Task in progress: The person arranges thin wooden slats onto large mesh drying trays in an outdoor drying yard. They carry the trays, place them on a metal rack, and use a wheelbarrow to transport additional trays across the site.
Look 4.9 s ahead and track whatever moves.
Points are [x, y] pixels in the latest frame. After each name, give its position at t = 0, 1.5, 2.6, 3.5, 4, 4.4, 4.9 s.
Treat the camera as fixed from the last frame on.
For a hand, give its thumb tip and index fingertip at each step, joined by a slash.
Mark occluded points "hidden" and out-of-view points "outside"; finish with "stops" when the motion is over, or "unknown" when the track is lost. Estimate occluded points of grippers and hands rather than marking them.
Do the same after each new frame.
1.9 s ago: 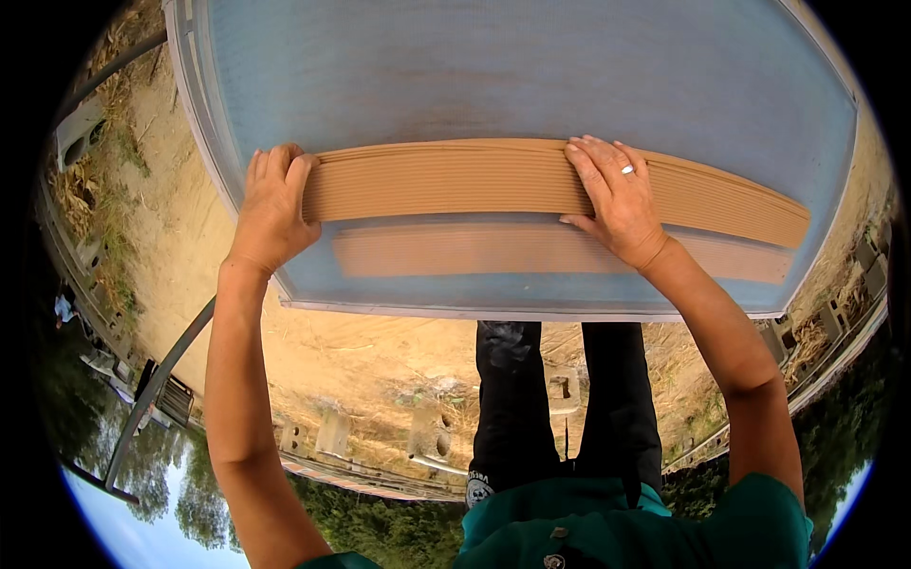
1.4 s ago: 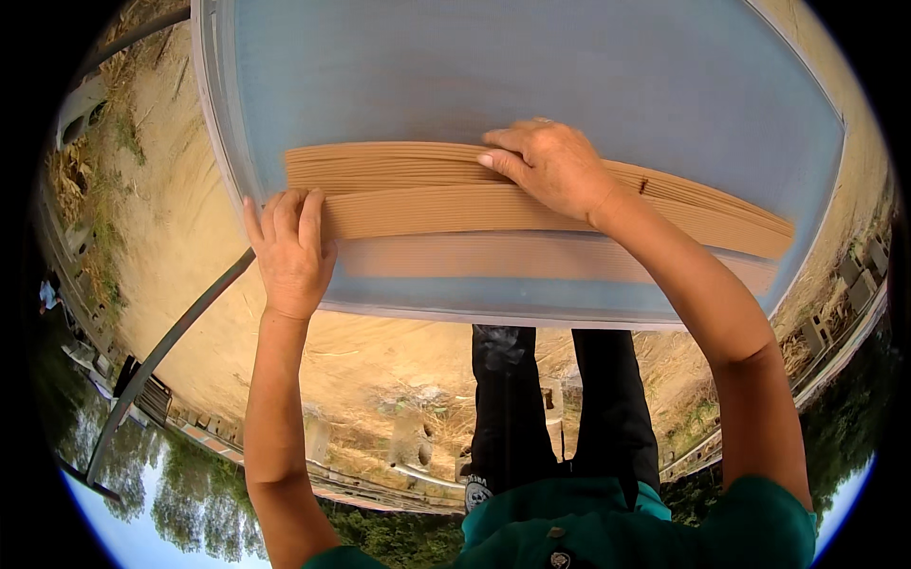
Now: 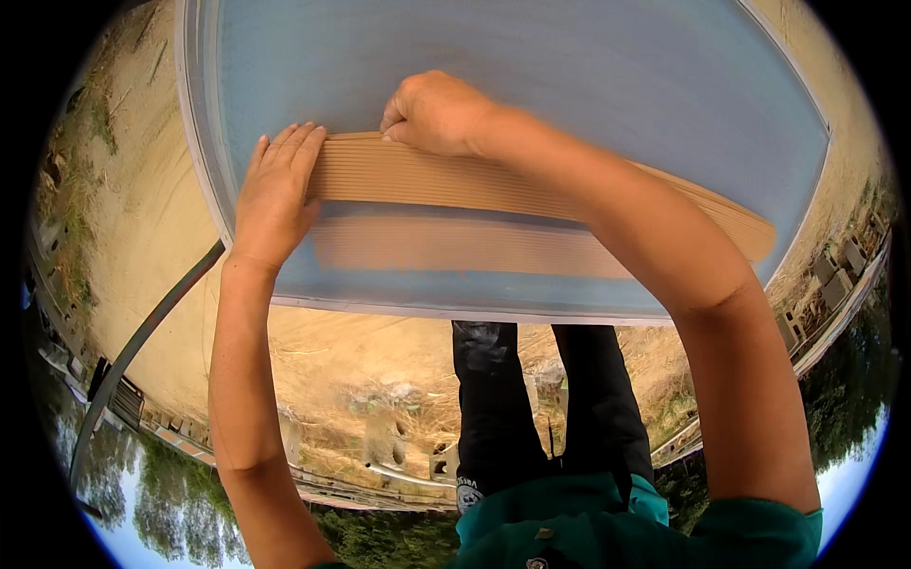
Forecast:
bundle of thin tan slats: [505, 181] [584, 178] [608, 179] [568, 152] [591, 34] [588, 34] [564, 32]
left hand: [301, 195]/[320, 128] [358, 187]/[394, 122] [346, 176]/[373, 124] [373, 135]/[399, 91] [361, 16]/outside [341, 42]/outside [347, 21]/outside
right hand: [393, 138]/[393, 132] [604, 198]/[607, 151] [743, 240]/[747, 211] [666, 185]/[663, 141] [696, 83]/[682, 37] [620, 71]/outside [570, 42]/[562, 0]

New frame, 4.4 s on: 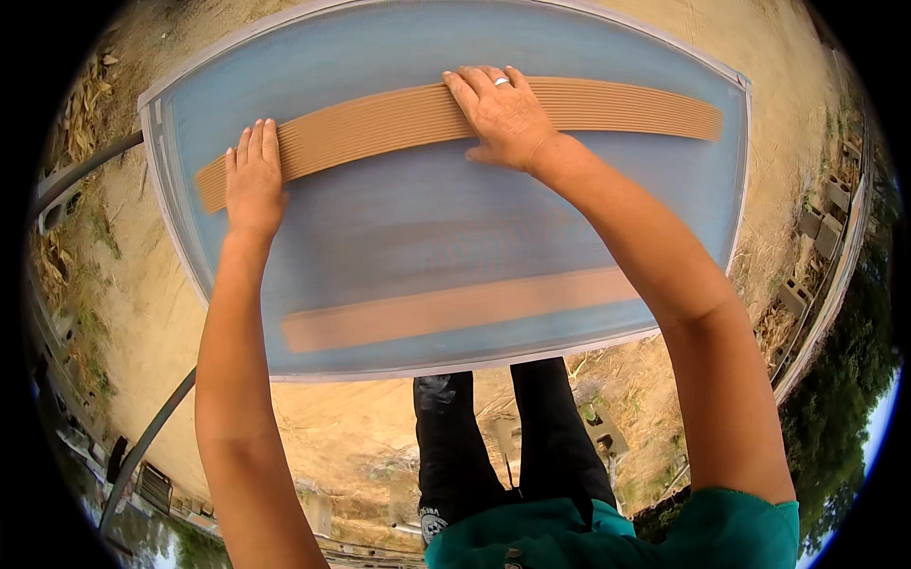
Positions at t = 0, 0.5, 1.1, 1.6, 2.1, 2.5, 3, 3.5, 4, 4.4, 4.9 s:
bundle of thin tan slats: [453, 111] [435, 115] [439, 109] [474, 72] stops
left hand: [268, 183]/[269, 118] [267, 166]/[278, 131] [309, 274]/[288, 222] [400, 503]/[381, 483] [359, 473]/[338, 455] [482, 421]/[468, 393] [621, 388]/[611, 364] [674, 352]/[665, 332] [683, 342]/[676, 321] [613, 438]/[596, 428] [564, 486]/[559, 483]
right hand: [476, 139]/[453, 74] [431, 129]/[413, 95] [442, 133]/[417, 84] [581, 320]/[579, 282] [594, 404]/[598, 382] [562, 458]/[559, 453] [533, 487]/[523, 484] [549, 466]/[539, 465] [673, 430]/[669, 421] [714, 396]/[712, 392] [707, 364]/[703, 353]

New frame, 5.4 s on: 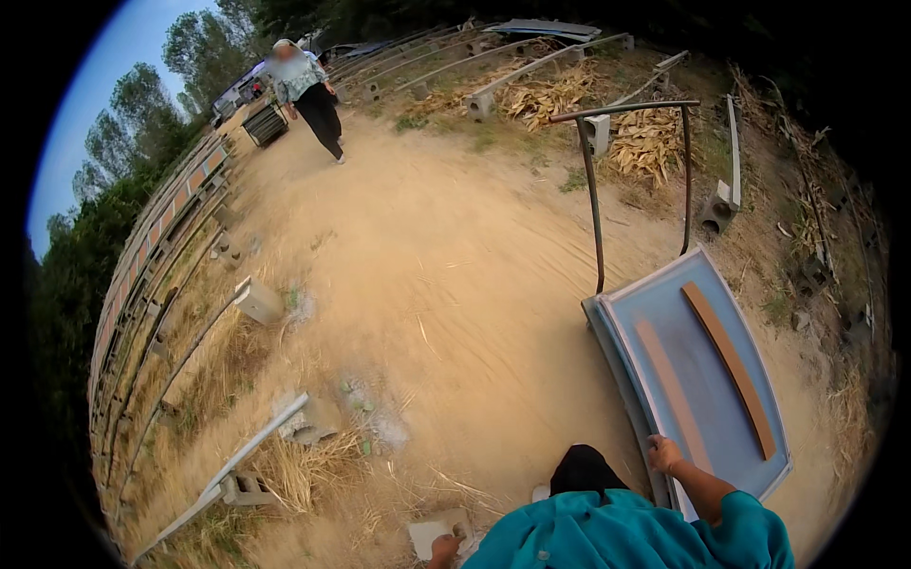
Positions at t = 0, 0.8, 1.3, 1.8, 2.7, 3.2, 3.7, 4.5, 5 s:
bundle of thin tan slats: [732, 366] [732, 366] [732, 366] [732, 366] [658, 168] [721, 295] [823, 410] hidden hidden
metal handcart loaded with mesh trays: [693, 384] [693, 384] [644, 184] [632, 151] [643, 178] [704, 319] [811, 435] hidden hidden
left hand: [460, 539]/[458, 543] [404, 373]/[402, 377] [427, 192]/[425, 192] [533, 108]/[541, 107] [602, 137]/[599, 127] [647, 217]/[642, 207] [762, 325]/[762, 319] unknown
right hand: [649, 453]/[649, 441] [606, 120]/[621, 138] [609, 121]/[614, 127] [577, 125]/[584, 129] [500, 180]/[502, 177] [531, 342]/[527, 337] [678, 501]/[679, 501] unknown

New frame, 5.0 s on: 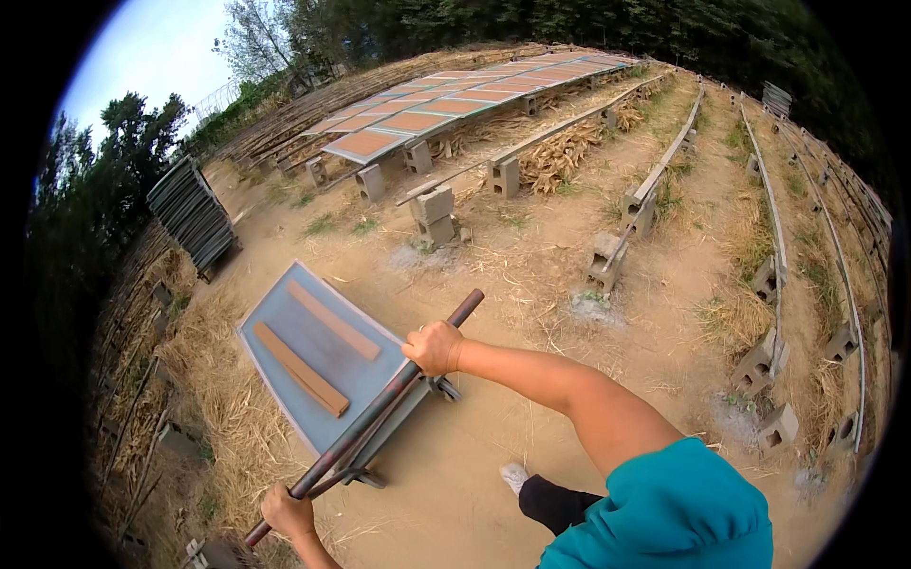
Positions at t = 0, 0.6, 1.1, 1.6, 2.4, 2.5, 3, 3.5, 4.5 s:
bundle of thin tan slats: [299, 370] [247, 284] [232, 255] [236, 234] [237, 265] [237, 265] [237, 265] [237, 265] hidden
metal handcart loaded with mesh trays: [322, 353] [256, 264] [238, 237] [245, 217] [255, 269] [255, 269] [255, 269] [255, 269] hidden
left hand: [293, 493]/[288, 497] [218, 357]/[215, 356] [202, 310]/[199, 310] [199, 292]/[197, 292] [263, 272]/[251, 274] [287, 258]/[280, 261] [315, 208]/[314, 212] [319, 198]/[318, 201] [356, 159]/[355, 163]
right hand: [421, 357]/[420, 352] [303, 270]/[302, 266] [269, 248]/[269, 246] [255, 232]/[253, 229] [357, 197]/[356, 198] [368, 199]/[368, 200] [358, 183]/[359, 185] [392, 185]/[397, 188] [391, 159]/[393, 163]

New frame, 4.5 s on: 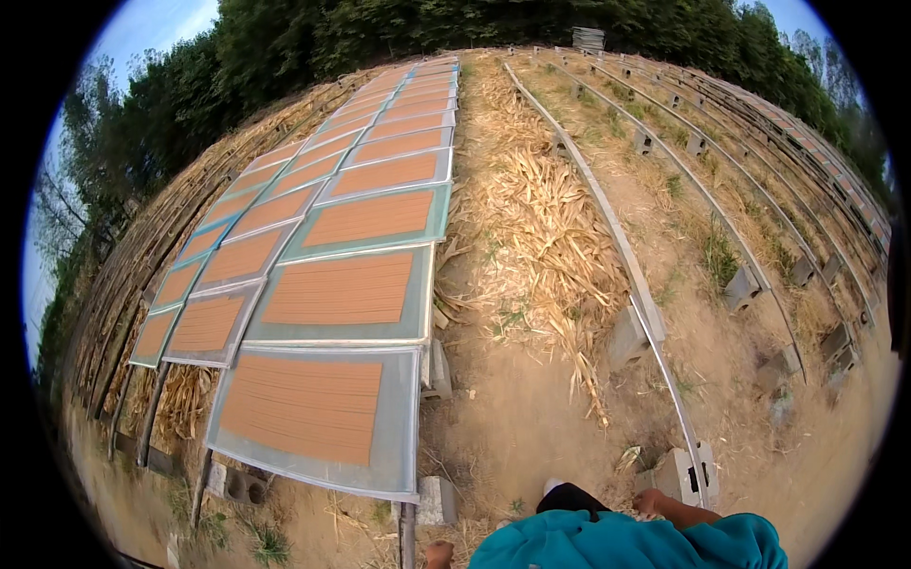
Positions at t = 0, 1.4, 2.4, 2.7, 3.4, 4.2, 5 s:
left hand: [450, 542]/[450, 546] [452, 222]/[449, 225] [458, 143]/[456, 146] [462, 129]/[460, 131] [456, 119]/[456, 121] [449, 114]/[448, 115] [456, 86]/[456, 88]
right hand: [632, 508]/[632, 506] [572, 279]/[576, 284] [529, 164]/[531, 167] [529, 159]/[531, 160] [506, 116]/[508, 119] [492, 85]/[493, 86] [491, 80]/[492, 81]

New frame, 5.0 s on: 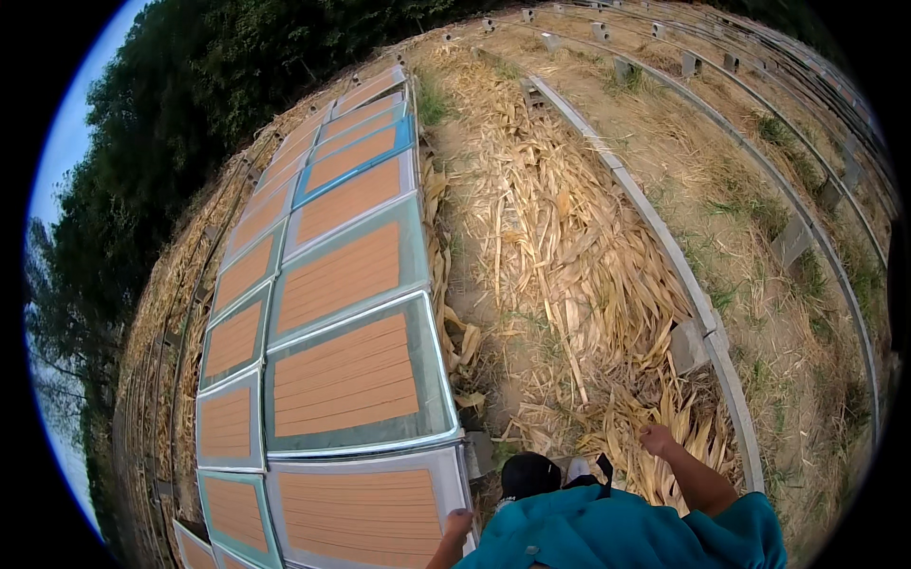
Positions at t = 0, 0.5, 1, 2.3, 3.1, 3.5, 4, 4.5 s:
left hand: [472, 518]/[471, 514] [450, 382]/[452, 378] [433, 234]/[432, 237] [415, 148]/[414, 151] [427, 72]/[427, 73] [416, 90]/[415, 93] [419, 72]/[418, 75] [416, 73]/[417, 75]
right hand: [643, 441]/[644, 438] [604, 318]/[606, 317] [597, 254]/[599, 255] [494, 103]/[496, 106] [481, 83]/[485, 86] [471, 67]/[473, 70] [460, 54]/[461, 56] [466, 57]/[466, 58]

